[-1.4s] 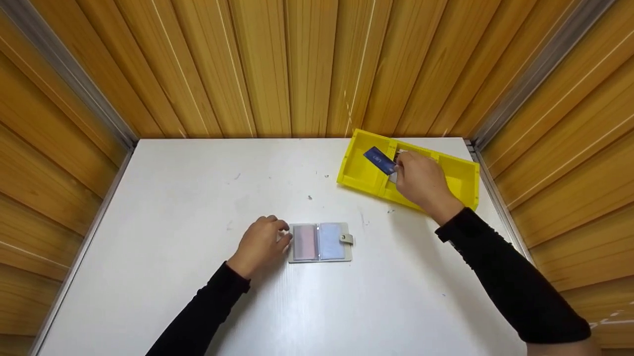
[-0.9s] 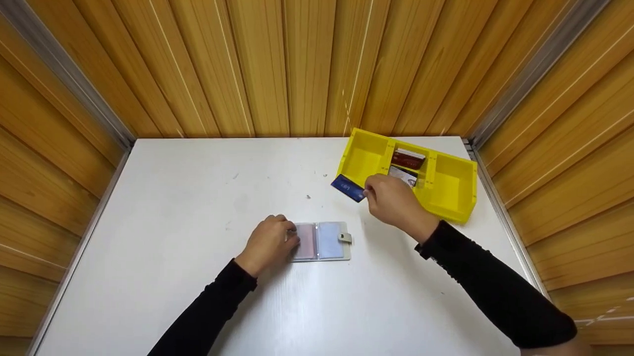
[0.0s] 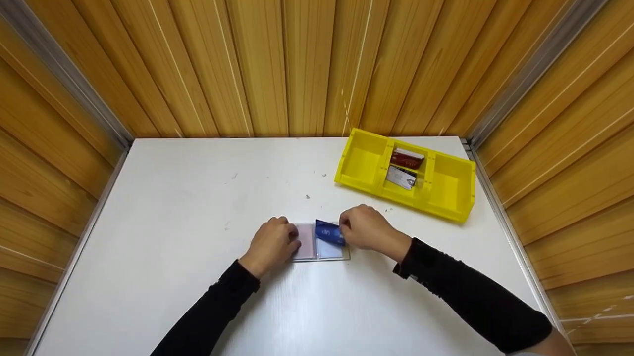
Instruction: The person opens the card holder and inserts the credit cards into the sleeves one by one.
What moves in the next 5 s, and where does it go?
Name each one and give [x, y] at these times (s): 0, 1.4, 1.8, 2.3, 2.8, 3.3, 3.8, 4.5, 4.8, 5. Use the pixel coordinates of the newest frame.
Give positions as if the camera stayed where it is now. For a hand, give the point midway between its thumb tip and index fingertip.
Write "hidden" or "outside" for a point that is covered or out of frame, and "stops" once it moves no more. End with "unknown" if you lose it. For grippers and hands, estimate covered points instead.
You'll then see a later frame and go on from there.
blue credit card: [331, 233] [326, 232] [323, 234] [316, 236] [309, 236] [305, 239] stops
right hand: [347, 233] [344, 237] [341, 236] [335, 240] [331, 246] [326, 250] [324, 252] stops

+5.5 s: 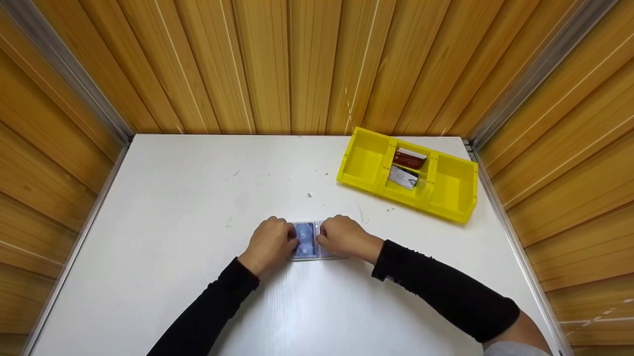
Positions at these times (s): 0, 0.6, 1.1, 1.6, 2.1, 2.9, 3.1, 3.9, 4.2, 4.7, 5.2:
beige card holder: [318, 240] [319, 240] [319, 240] [320, 240] [321, 240] [323, 238] [326, 237] [314, 239] [304, 243] [303, 240] [304, 244]
left hand: [301, 244] [301, 244] [301, 245] [302, 246] [303, 246] [301, 244] [300, 244] [291, 241] [283, 240] [272, 234] [273, 235]
right hand: [330, 244] [345, 234] [345, 242] [347, 242] [355, 235] [371, 231] [374, 229] [333, 225] [312, 231] [286, 249] [299, 238]

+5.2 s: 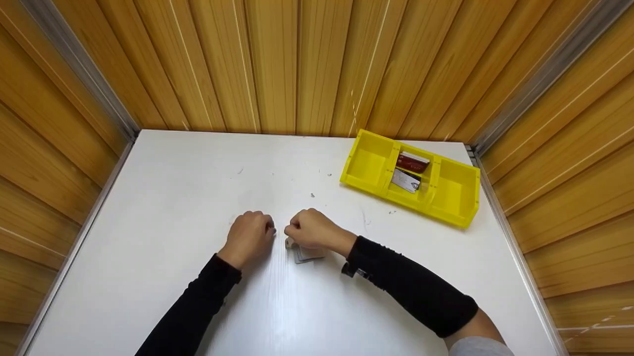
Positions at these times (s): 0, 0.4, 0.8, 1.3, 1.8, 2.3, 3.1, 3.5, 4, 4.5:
beige card holder: [307, 243] [309, 241] [309, 239] [308, 240] [307, 242] [311, 239] [332, 220] [329, 212] [321, 222] [314, 232]
left hand: [276, 233] [279, 233] [281, 233] [280, 233] [286, 234] stops
right hand: [302, 237] [312, 229] [321, 226] [318, 230] [317, 236] [320, 229] [334, 209] [334, 206] [321, 217] [300, 232]

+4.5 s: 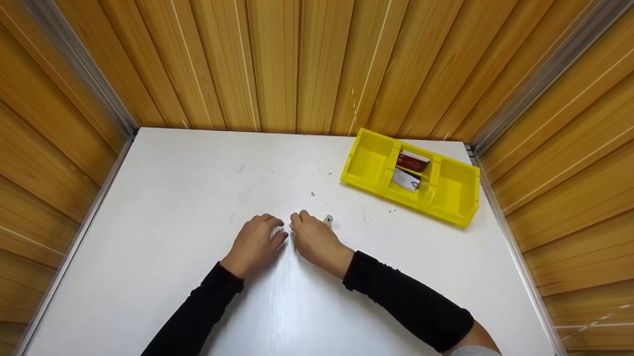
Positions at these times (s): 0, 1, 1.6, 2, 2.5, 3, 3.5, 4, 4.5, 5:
left hand: [289, 233] [293, 234] [303, 238] [304, 237] [307, 232] [309, 232] [310, 238] stops
right hand: [300, 230] [327, 216] [330, 221] [334, 227] [338, 235] [338, 236] [333, 232] [324, 236] stops

